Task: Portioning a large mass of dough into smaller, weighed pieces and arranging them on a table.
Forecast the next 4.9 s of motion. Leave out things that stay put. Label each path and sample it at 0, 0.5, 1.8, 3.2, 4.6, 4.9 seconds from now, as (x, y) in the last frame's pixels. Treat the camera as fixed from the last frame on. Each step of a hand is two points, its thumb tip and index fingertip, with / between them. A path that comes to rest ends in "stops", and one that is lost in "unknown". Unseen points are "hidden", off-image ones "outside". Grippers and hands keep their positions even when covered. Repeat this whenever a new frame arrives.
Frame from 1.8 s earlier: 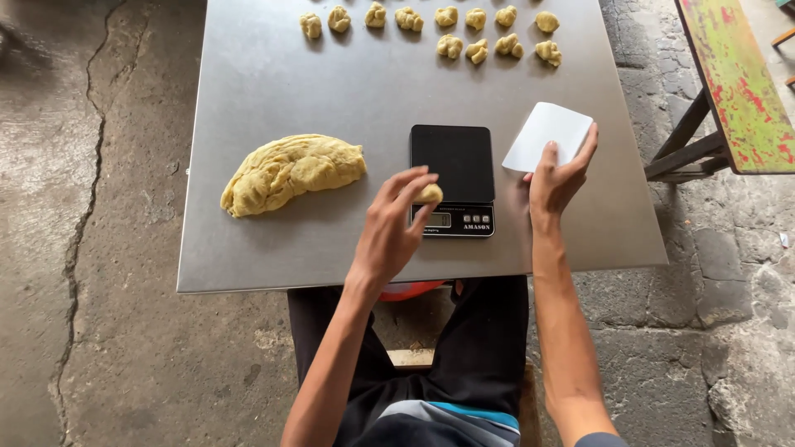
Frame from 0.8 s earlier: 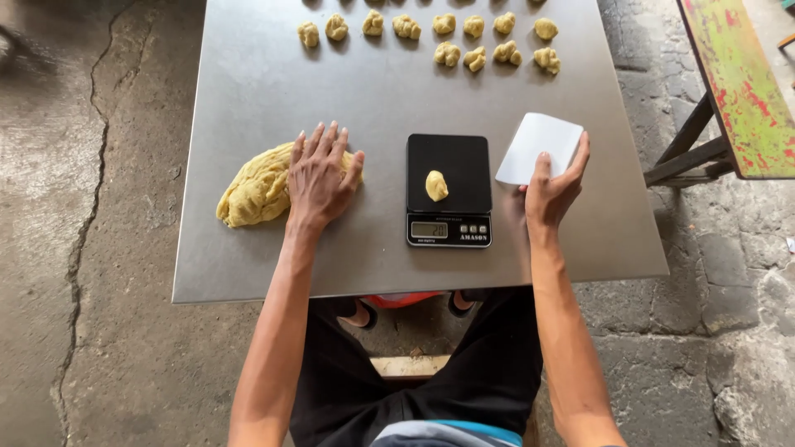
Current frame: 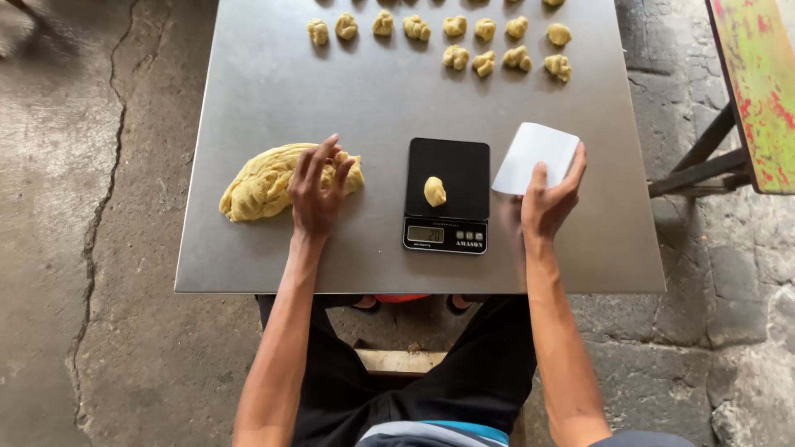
white plastic dough scraper: (535, 159) (534, 164) (534, 161) (375, 224) (538, 160) (536, 161)
small dough bit: (381, 225) (381, 225) (431, 143) hidden (442, 169) (442, 169)
left hand: (349, 158)/(335, 134) (352, 149)/(364, 131) (431, 143)/(429, 138) (374, 236)/(375, 233) (338, 137)/(349, 126) (326, 140)/(334, 141)
right hand: (544, 166)/(582, 144) (542, 167)/(577, 147) (542, 166)/(576, 143) (390, 249)/(374, 209) (547, 165)/(579, 143) (546, 167)/(578, 144)

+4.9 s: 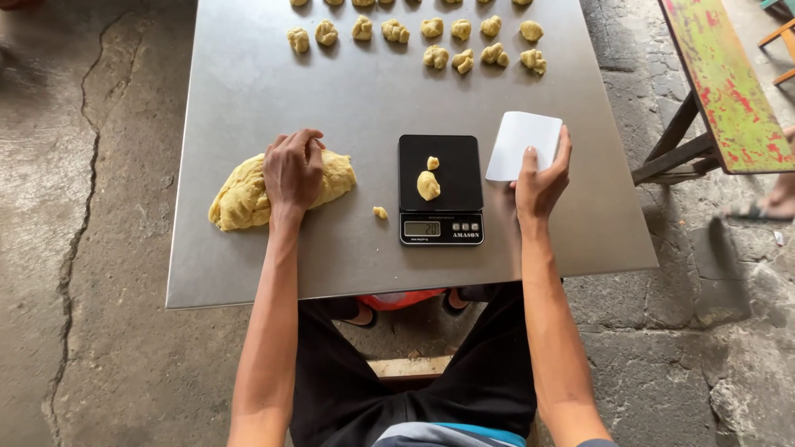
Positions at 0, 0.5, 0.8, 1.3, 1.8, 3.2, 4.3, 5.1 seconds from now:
white plastic dough scraper: (523, 147) (521, 147) (521, 146) (520, 146) (521, 148) (362, 205) (423, 237) (519, 179)
small dough bit: (432, 163) (432, 163) (432, 163) (431, 162) (412, 166) hidden hidden (422, 181)
left hand: (314, 140)/(323, 141) (314, 142)/(323, 143) (314, 142)/(322, 143) (424, 156)/(425, 152) (413, 171)/(416, 157) (368, 247)/(361, 227) (343, 232)/(345, 223) (433, 191)/(429, 175)
right hand: (533, 151)/(562, 127) (531, 149)/(559, 126) (530, 146)/(557, 125) (530, 151)/(558, 128) (531, 150)/(557, 126) (379, 227)/(358, 189) (439, 234)/(444, 203) (530, 180)/(554, 156)

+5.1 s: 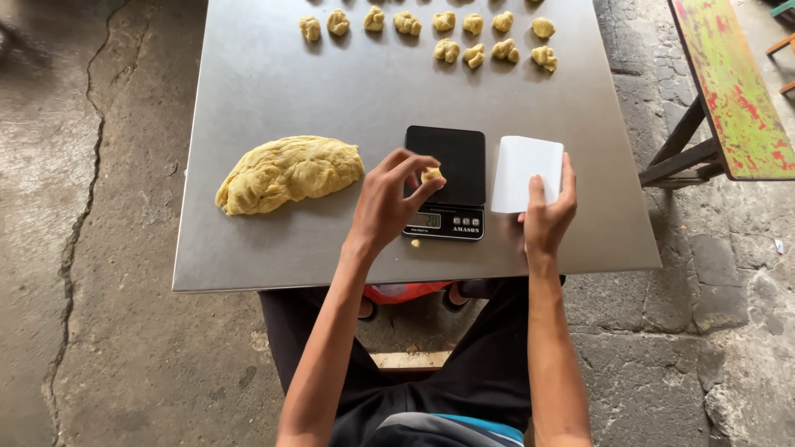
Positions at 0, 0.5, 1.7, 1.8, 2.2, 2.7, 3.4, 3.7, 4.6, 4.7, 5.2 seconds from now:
white plastic dough scraper: (527, 174) (522, 177) (539, 172) (538, 172) (536, 174) (535, 175) (532, 175) (516, 180) (503, 175) stops
yellow dough portion: (431, 180) (431, 180) (431, 180) (431, 180) (431, 180) (431, 180) (443, 182) (445, 178) (452, 215) (455, 197) (423, 40)
small dough bit: (431, 173) (446, 158) (446, 158) (446, 158) (446, 158) (446, 158) (444, 163) (443, 166) hidden hidden hidden
left hand: (441, 182)/(439, 166) (406, 179)/(395, 161) (409, 234)/(415, 217) (418, 245)/(415, 220) (416, 248)/(413, 219) (392, 222)/(412, 200) (436, 187)/(453, 167) (445, 189)/(450, 141) (392, 226)/(394, 193) (372, 218)/(370, 189) (382, 217)/(377, 188)
right hand: (538, 175)/(563, 152) (533, 177)/(557, 155) (547, 178)/(576, 158) (548, 180)/(576, 159) (544, 180)/(574, 158) (543, 180)/(571, 158) (541, 178)/(566, 159) (532, 178)/(555, 160) (468, 207)/(459, 196) (469, 187)/(464, 173) (462, 27)/(447, 32)

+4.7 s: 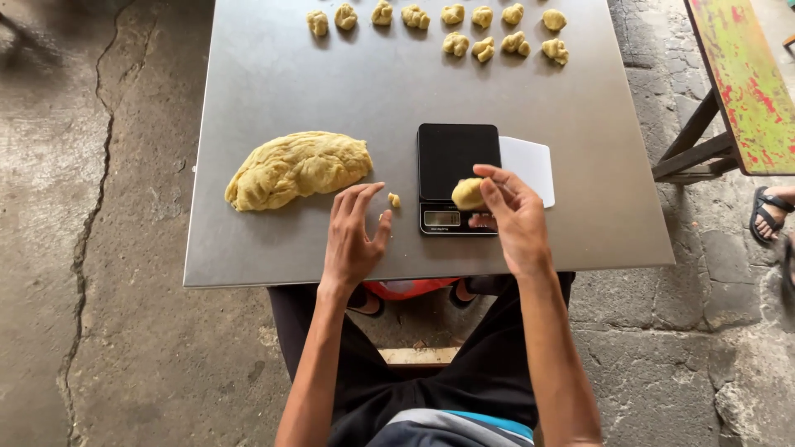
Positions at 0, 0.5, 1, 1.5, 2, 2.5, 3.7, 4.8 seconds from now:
white plastic dough scraper: (522, 171) (522, 171) (522, 171) (523, 171) (567, 152) (567, 154) (562, 150) (560, 151)
yellow dough portion: (468, 194) (438, 35) (421, 41) stops
left hand: (385, 214)/(383, 185) (395, 213)/(390, 185) (393, 215)/(396, 192) (398, 215)/(397, 208) (394, 209)/(396, 193) (392, 212)/(399, 199) (380, 178)/(381, 160) (404, 156)/(375, 128)
right hand: (484, 184)/(478, 170) (477, 21)/(461, 27) (524, 94)/(521, 80) (505, 179)/(562, 139) (562, 145)/(597, 142) (562, 148)/(594, 145) (560, 147)/(586, 145) (561, 148)/(585, 145)

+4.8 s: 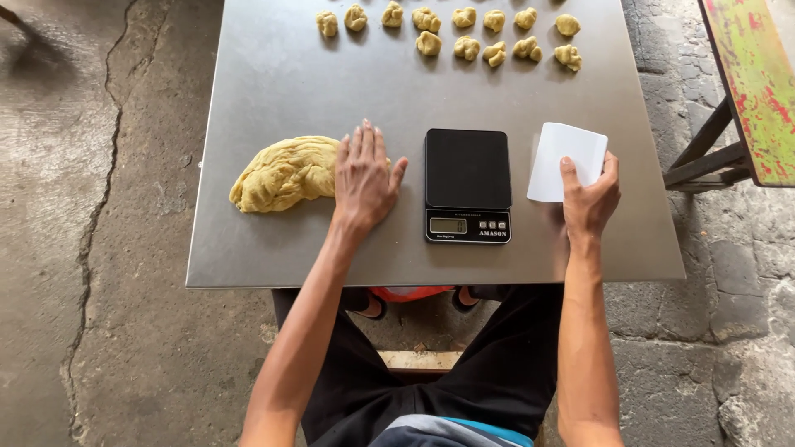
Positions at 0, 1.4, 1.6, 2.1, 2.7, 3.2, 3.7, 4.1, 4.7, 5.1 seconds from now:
left hand: (407, 162)/(378, 132) (415, 100)/(394, 66) (412, 86)/(387, 53) (424, 136)/(393, 108) (419, 217)/(400, 182) (403, 271)/(387, 229) (428, 199)/(405, 157) (436, 133)/(410, 100) (424, 84)/(397, 58) (430, 124)/(405, 101)

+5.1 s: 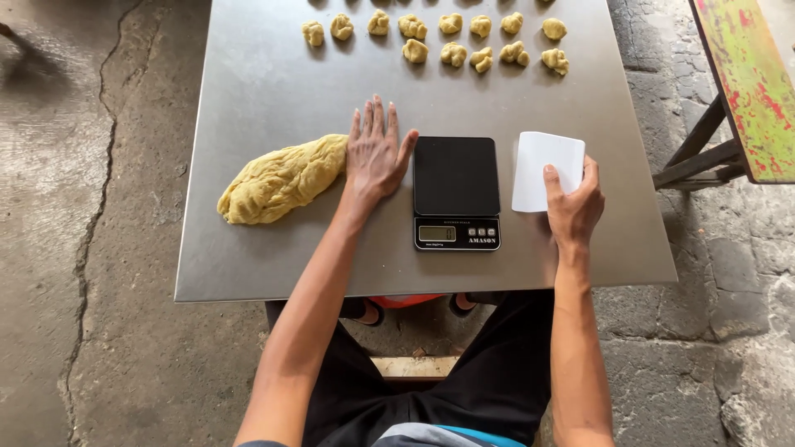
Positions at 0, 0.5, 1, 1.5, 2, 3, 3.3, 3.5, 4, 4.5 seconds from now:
left hand: (417, 131)/(393, 107) (418, 207)/(393, 170) (385, 300)/(369, 249) (408, 229)/(391, 185) (416, 141)/(391, 113) (409, 155)/(382, 127) (406, 197)/(377, 160) (393, 235)/(371, 194) (381, 260)/(368, 209) (403, 158)/(393, 126)

